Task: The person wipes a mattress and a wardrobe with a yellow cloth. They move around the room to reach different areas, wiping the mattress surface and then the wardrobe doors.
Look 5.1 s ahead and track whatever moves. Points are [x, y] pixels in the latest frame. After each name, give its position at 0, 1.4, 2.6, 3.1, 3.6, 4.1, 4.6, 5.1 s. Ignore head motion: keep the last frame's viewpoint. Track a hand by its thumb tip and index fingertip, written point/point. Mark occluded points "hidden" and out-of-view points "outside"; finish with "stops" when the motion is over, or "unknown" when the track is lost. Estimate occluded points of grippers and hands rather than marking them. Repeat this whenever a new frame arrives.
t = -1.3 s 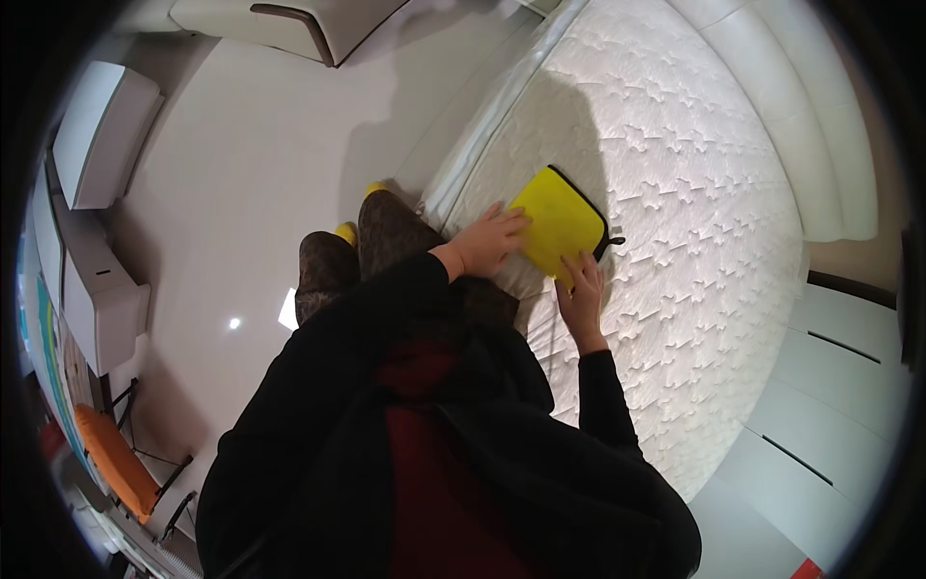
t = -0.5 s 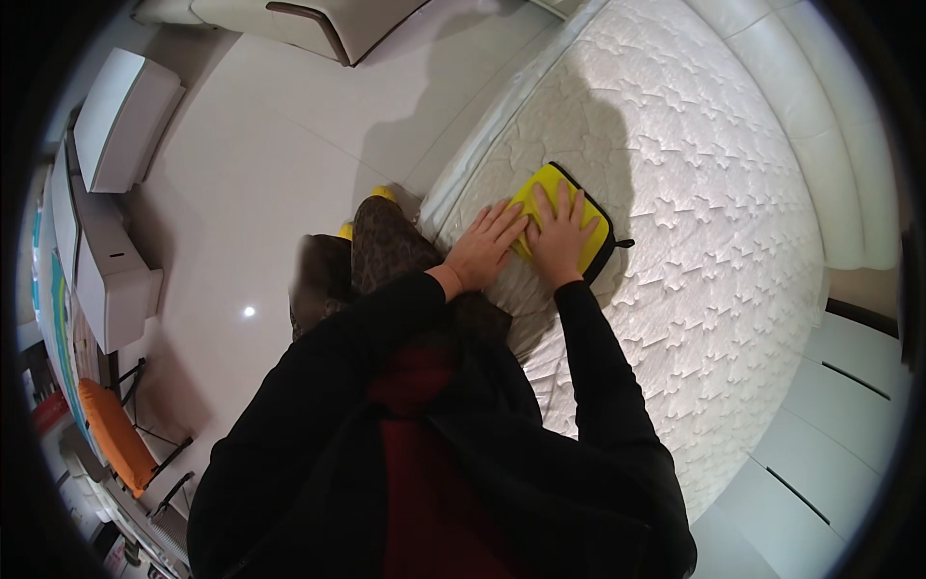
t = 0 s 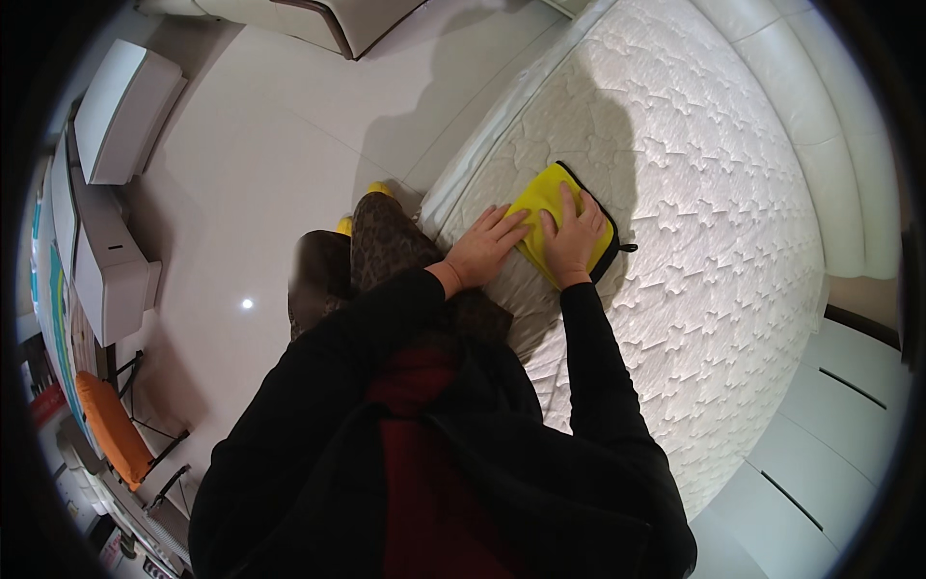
yellow cloth with black trim: [564, 221] [562, 168] [667, 320] [536, 252] [629, 324] [601, 307] [524, 223] [589, 224]
left hand: [508, 248]/[528, 228] [498, 235]/[511, 201] [505, 250]/[521, 218] [503, 243]/[514, 208] [505, 255]/[520, 223] [508, 258]/[528, 226] [505, 239]/[506, 196] [507, 246]/[515, 208]
right hand: [543, 212]/[565, 184] [528, 159]/[543, 140] [671, 297]/[676, 310] [490, 242]/[496, 228] [622, 305]/[634, 305] [591, 282]/[603, 286] [498, 215]/[501, 198] [570, 206]/[584, 196]

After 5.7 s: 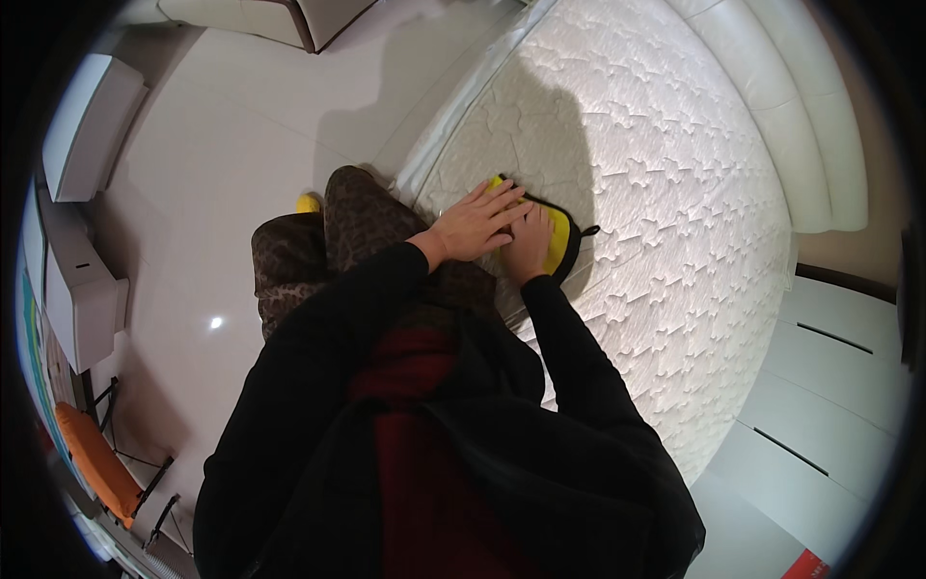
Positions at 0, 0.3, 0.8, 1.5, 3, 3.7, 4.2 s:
yellow cloth with black trim: [534, 226] [538, 189] [547, 206] [551, 178] stops
left hand: [508, 236]/[529, 202] [526, 211]/[533, 166] [526, 233]/[534, 191] [519, 209]/[534, 167] [537, 206]/[544, 164] [528, 191]/[540, 157] [522, 188]/[542, 163]
right hand: [503, 219]/[511, 205] [517, 173]/[519, 164] [527, 202]/[535, 195] [532, 170]/[537, 146] [537, 190]/[544, 164] [542, 175]/[557, 163] [550, 180]/[554, 176]

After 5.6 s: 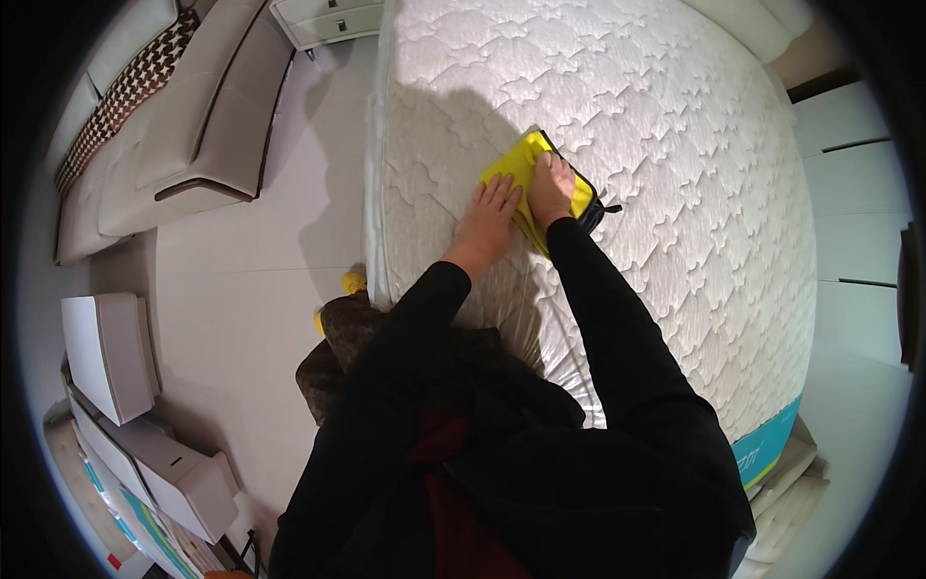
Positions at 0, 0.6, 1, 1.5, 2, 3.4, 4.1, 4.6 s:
yellow cloth with black trim: [541, 190] [558, 254] [564, 266] [511, 202] [517, 253] [614, 264] [615, 252] [553, 239]
left hand: [513, 222]/[518, 187] [532, 274]/[535, 252] [543, 284]/[547, 257] [491, 226]/[489, 197] [497, 269]/[498, 251] [570, 314]/[584, 293] [577, 287]/[580, 274] [498, 261]/[508, 246]
right hand: [536, 166]/[539, 164] [557, 231]/[561, 226] [559, 238]/[567, 233] [504, 176]/[508, 172] [513, 230]/[515, 226] [592, 271]/[604, 242] [595, 239]/[608, 211] [534, 217]/[554, 193]

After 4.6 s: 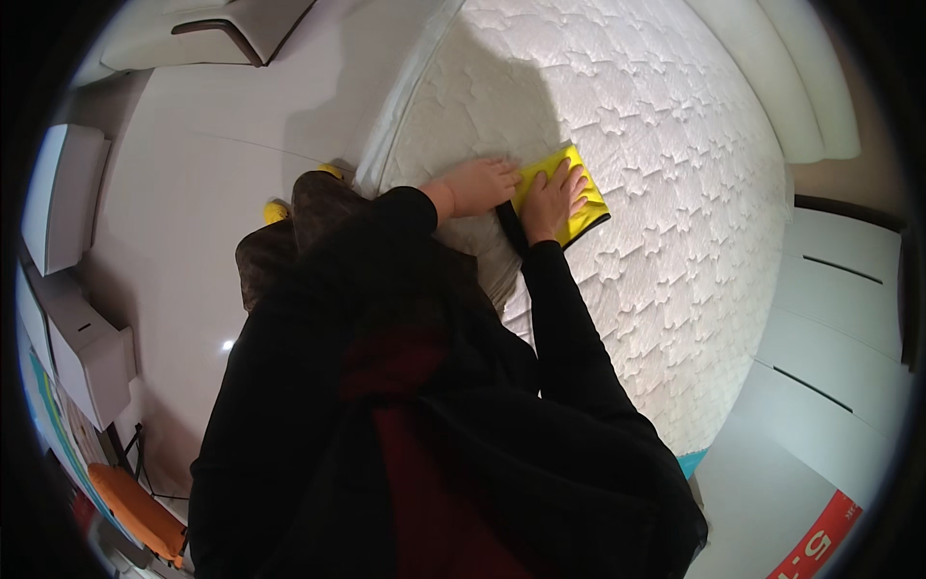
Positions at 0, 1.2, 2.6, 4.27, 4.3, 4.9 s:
yellow cloth with black trim: [554, 200] [484, 142] [556, 194] [602, 125] [604, 124] [546, 52]
left hand: [497, 197]/[510, 188] [480, 181]/[495, 151] [520, 220]/[541, 189] [517, 178]/[538, 146] [515, 181]/[536, 149] [489, 146]/[501, 111]
right hand: [543, 174]/[569, 162] [515, 112]/[516, 89] [550, 204]/[558, 184] [575, 119]/[595, 113] [580, 113]/[602, 108] [516, 47]/[537, 37]

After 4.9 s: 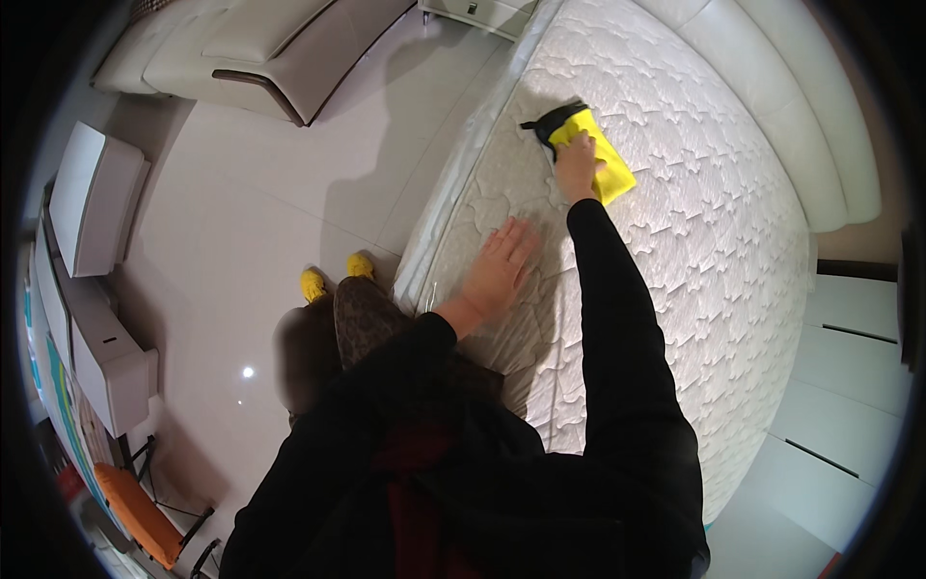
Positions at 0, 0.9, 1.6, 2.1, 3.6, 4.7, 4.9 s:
yellow cloth with black trim: [584, 152] [532, 316] [552, 304] [544, 337] [605, 378] [601, 383] [590, 387]
left hand: [523, 270]/[537, 235] [513, 330]/[522, 300] [538, 318]/[545, 279] [520, 340]/[533, 311] [550, 382]/[574, 363] [541, 374]/[570, 356] [542, 378]/[573, 362]
right hand: [556, 146]/[577, 133] [505, 328]/[507, 302] [526, 309]/[532, 288] [524, 356]/[528, 343] [588, 372]/[612, 358] [565, 383]/[580, 368] [555, 387]/[567, 370]

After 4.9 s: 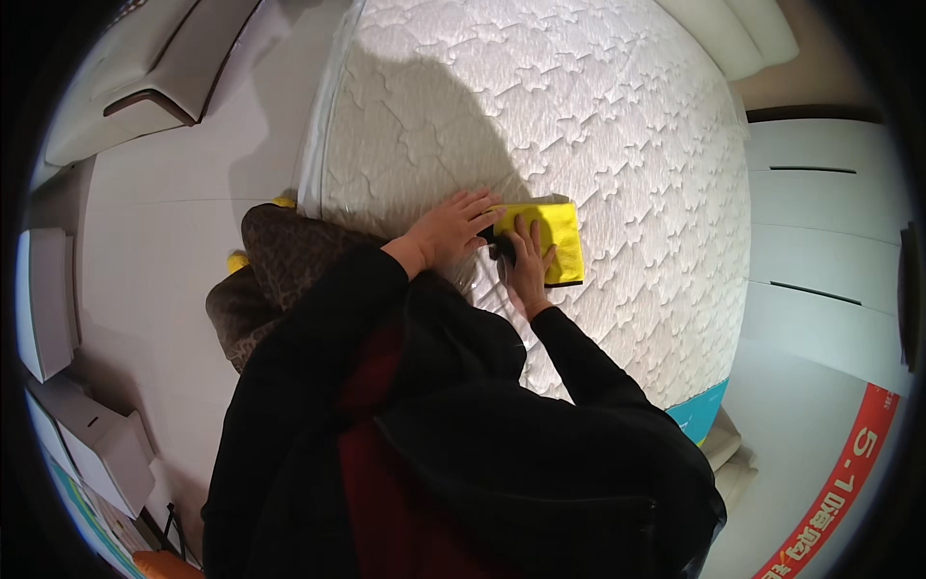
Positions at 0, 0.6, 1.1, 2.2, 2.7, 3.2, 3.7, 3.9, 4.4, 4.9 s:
yellow cloth with black trim: [538, 243] [595, 156] [605, 241] [629, 292] [567, 263] [462, 168] [391, 148] [389, 139] [391, 129] [402, 148]
left hand: [478, 240]/[503, 209] [472, 236]/[491, 203] [473, 233]/[491, 204] [467, 233]/[487, 205] [468, 230]/[486, 200] [449, 183]/[444, 142] [394, 162]/[379, 133] [391, 162]/[373, 129] [385, 159]/[363, 130] [390, 165]/[373, 136]
right hand: [502, 257]/[507, 233] [570, 149]/[581, 129] [581, 234]/[601, 220] [614, 283]/[629, 279] [534, 252]/[551, 243] [411, 177]/[422, 145] [361, 176]/[360, 145] [357, 162]/[357, 132] [362, 155]/[362, 127] [371, 170]/[373, 137]

